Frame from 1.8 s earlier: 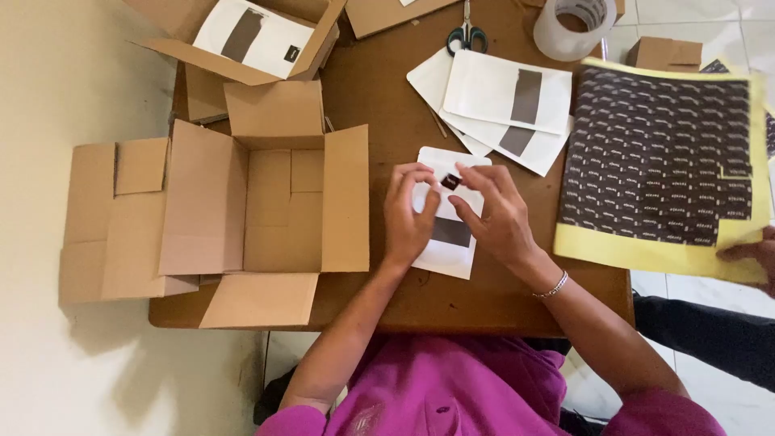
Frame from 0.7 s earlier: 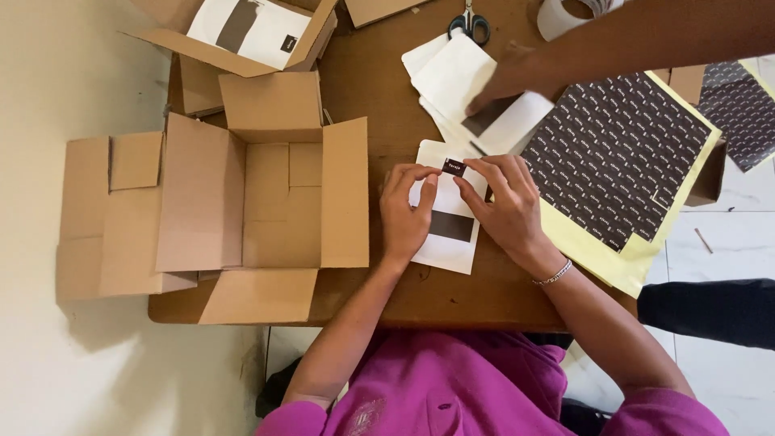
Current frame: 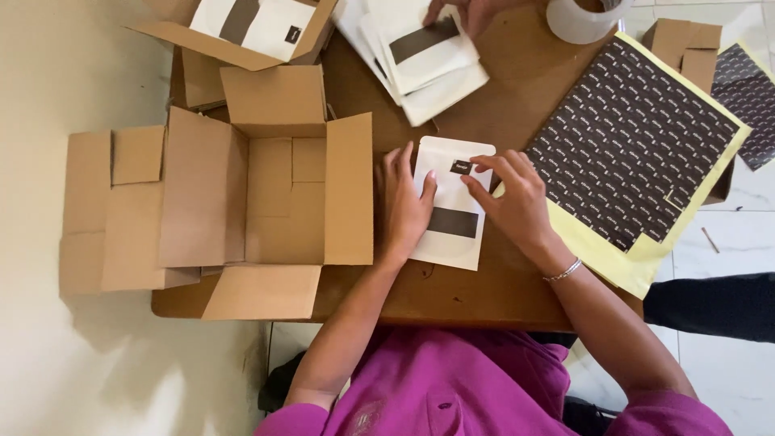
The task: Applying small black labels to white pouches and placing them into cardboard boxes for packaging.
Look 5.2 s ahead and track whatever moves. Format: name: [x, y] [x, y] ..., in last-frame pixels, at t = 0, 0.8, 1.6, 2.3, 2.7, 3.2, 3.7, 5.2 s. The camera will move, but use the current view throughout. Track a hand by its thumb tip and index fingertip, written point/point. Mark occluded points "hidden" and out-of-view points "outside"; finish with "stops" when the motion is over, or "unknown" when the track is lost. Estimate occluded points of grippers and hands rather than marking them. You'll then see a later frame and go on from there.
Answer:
white pouch with window: [452, 205] [446, 198] [456, 207] [455, 208] [455, 208] [454, 209] [457, 210] [466, 224]
small black label: [461, 167] [463, 175] [461, 173] [459, 172] [457, 173] [456, 172] [459, 173] [467, 184]
left hand: [432, 173]/[413, 143] [426, 157]/[409, 123] [436, 168]/[449, 140] [439, 165]/[446, 147] [443, 165]/[446, 150] [445, 166]/[444, 151] [447, 164]/[447, 150] [469, 173]/[457, 183]
right hand: [468, 177]/[473, 159] [468, 182]/[474, 168] [470, 178]/[475, 160] [467, 178]/[471, 161] [467, 178]/[470, 160] [465, 176]/[470, 159] [454, 183]/[518, 123] [471, 169]/[504, 120]

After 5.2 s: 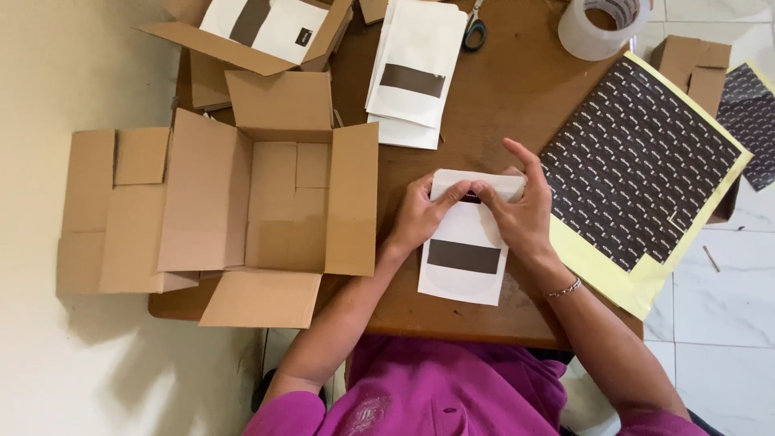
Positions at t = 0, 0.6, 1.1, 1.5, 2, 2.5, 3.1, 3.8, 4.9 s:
white pouch with window: [469, 236] [457, 240] [463, 231] [479, 219] [488, 175] [133, 166] [293, 202] stops
small black label: [471, 196] [469, 202] [469, 191] [484, 181] [493, 139] [96, 114] [296, 164] stops
white pouch with window: [415, 65] [415, 65] [415, 65] [415, 65] [415, 65] [415, 65] [415, 65] [415, 65] [478, 61]
left hand: [474, 187]/[461, 197] [467, 187]/[450, 202] [450, 170]/[446, 192] [491, 201]/[472, 212] [486, 222]/[452, 188] [175, 242]/[53, 223] [286, 213]/[238, 177] [462, 114]/[424, 84] [434, 102]/[423, 103]
right hand: [476, 182]/[511, 135] [469, 198]/[496, 145] [496, 190]/[517, 152] [535, 166]/[546, 139] [488, 206]/[496, 210] [594, 164]/[543, 170] [605, 160]/[560, 158] [610, 158]/[573, 155] outside

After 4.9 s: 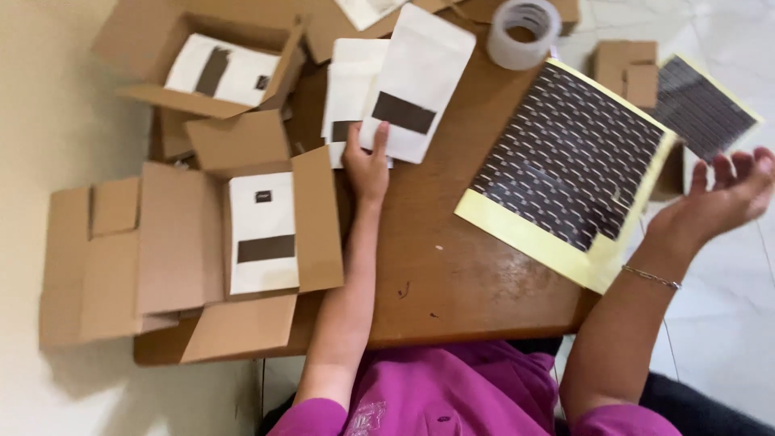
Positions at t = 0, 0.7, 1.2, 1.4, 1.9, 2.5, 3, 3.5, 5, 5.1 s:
white pouch with window: [417, 85] [405, 118] [405, 118] [405, 118] [405, 118] [405, 118] [405, 118] [405, 118] [413, 55] [442, 111]
small black label: hidden hidden hidden hidden hidden hidden hidden [501, 229] [533, 227] [533, 227]
yellow sheet of black labels: [569, 167] [569, 166] [528, 171] [527, 170] [525, 167] [526, 162] [525, 160] [524, 163] [529, 167] [529, 167]
left hand: [383, 125]/[375, 127] [502, 198]/[491, 161] [505, 271]/[511, 209] [505, 270]/[510, 212] [509, 281]/[502, 212] [495, 253]/[499, 218] [504, 244]/[502, 224] [502, 250]/[502, 225] [402, 69]/[396, 68] [410, 92]/[407, 92]
right hand: [759, 162]/[753, 153] [624, 192]/[640, 176] [604, 200]/[667, 177] [569, 219]/[573, 197] [502, 261]/[503, 226] [500, 255]/[500, 231] [505, 242]/[505, 233] [507, 241]/[509, 236] [544, 227]/[543, 225] [548, 224]/[544, 224]

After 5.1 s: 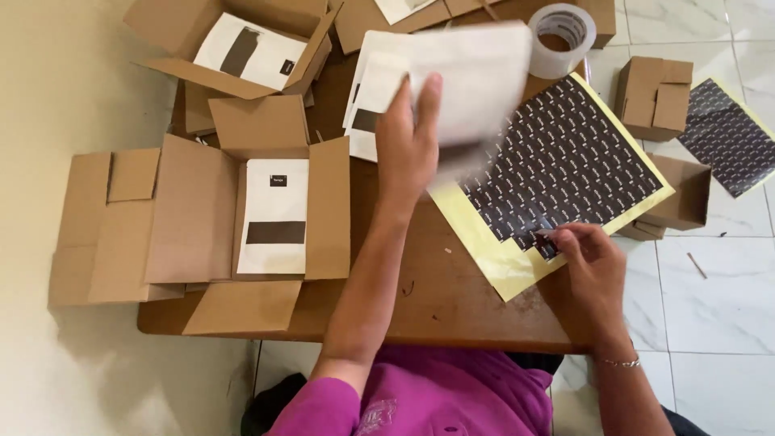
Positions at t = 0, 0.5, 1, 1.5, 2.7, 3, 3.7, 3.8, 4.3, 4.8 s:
white pouch with window: [466, 103] [453, 190] [415, 176] [415, 194] [418, 206] [420, 204] [410, 160] [409, 144] [399, 147] [394, 142]
small black label: [545, 235] [517, 212] [459, 187] [452, 208] [448, 211] [450, 208] [436, 131] [429, 107] [422, 102] [428, 100]
left hand: [435, 81]/[432, 83] [468, 159]/[445, 75] [428, 136]/[427, 119] [433, 171]/[423, 166] [442, 200]/[438, 196] [442, 196]/[435, 194] [420, 139]/[417, 140] [417, 121]/[409, 119] [406, 113]/[402, 114] [406, 113]/[406, 110]
right hand: [560, 233]/[557, 233] [543, 203]/[533, 149] [472, 169]/[456, 116] [446, 200]/[439, 116] [436, 204]/[431, 122] [437, 201]/[433, 118] [467, 134]/[489, 108] [430, 127]/[458, 95] [416, 103]/[434, 81] [423, 102]/[437, 84]

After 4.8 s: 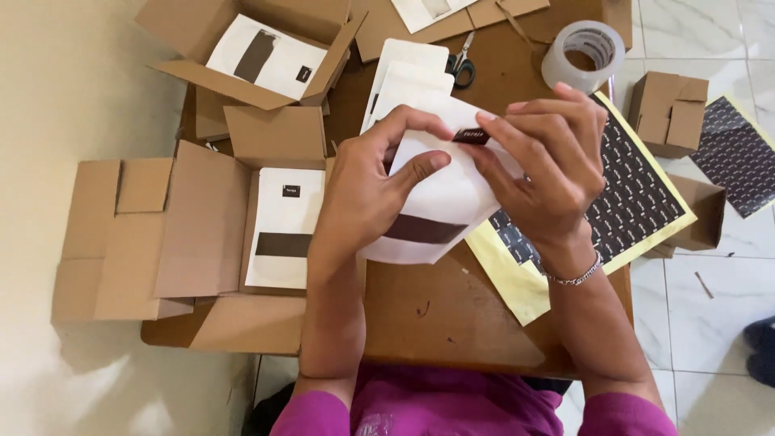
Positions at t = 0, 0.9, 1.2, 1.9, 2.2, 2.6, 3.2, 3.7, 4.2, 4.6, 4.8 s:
white pouch with window: [442, 185] [464, 145] [465, 177] [475, 166] [475, 169] [474, 171] [472, 157] [473, 164] stops
small black label: [471, 136] [492, 149] [492, 157] [492, 162] [493, 164] [493, 165] [491, 161] [489, 157] [486, 157] stops
left hand: [451, 152]/[447, 144] [441, 140]/[440, 83] [456, 159]/[469, 104] [463, 164]/[481, 112] [467, 163]/[481, 116] [473, 161]/[477, 120] [475, 156]/[472, 118] [469, 153]/[463, 115] [462, 156]/[453, 113] stops
right hand: [465, 136]/[483, 120] [475, 156]/[509, 125] [478, 160]/[504, 136] [476, 166]/[506, 141] [478, 166]/[505, 142] [477, 165]/[503, 142] [477, 167]/[504, 143] [479, 168]/[515, 131] [475, 168]/[522, 129] [477, 169]/[507, 146] [477, 169]/[503, 148]

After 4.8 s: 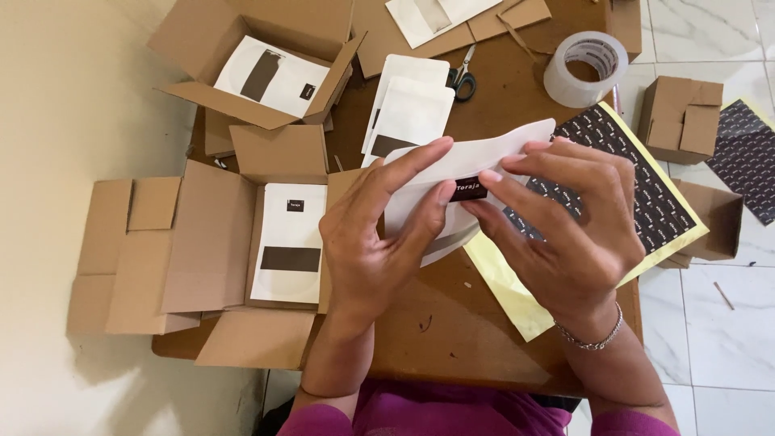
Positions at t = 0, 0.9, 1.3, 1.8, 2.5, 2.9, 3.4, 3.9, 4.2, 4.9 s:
white pouch with window: [455, 196] [463, 193] [485, 199] [479, 194] [472, 191] [458, 192] [459, 207] [468, 194] [479, 186] [453, 176]
small black label: [467, 188] [467, 185] [492, 185] [481, 175] [473, 165] [458, 165] [461, 163] [467, 178] [472, 184] [448, 157]
left hand: [446, 186]/[438, 150] [447, 185]/[425, 147] [470, 195]/[414, 105] [445, 169]/[388, 82] [437, 156]/[381, 74] [431, 149]/[369, 70] [445, 171]/[385, 80] [456, 172]/[398, 79] [460, 176]/[408, 82] [426, 162]/[355, 78]
right hand: [464, 197]/[488, 177] [487, 202]/[576, 141] [475, 188]/[553, 95] [494, 174]/[538, 87] [491, 157]/[527, 87] [477, 168]/[518, 79] [490, 162]/[497, 82] [491, 159]/[527, 87] [483, 171]/[549, 90] [485, 182]/[530, 93]

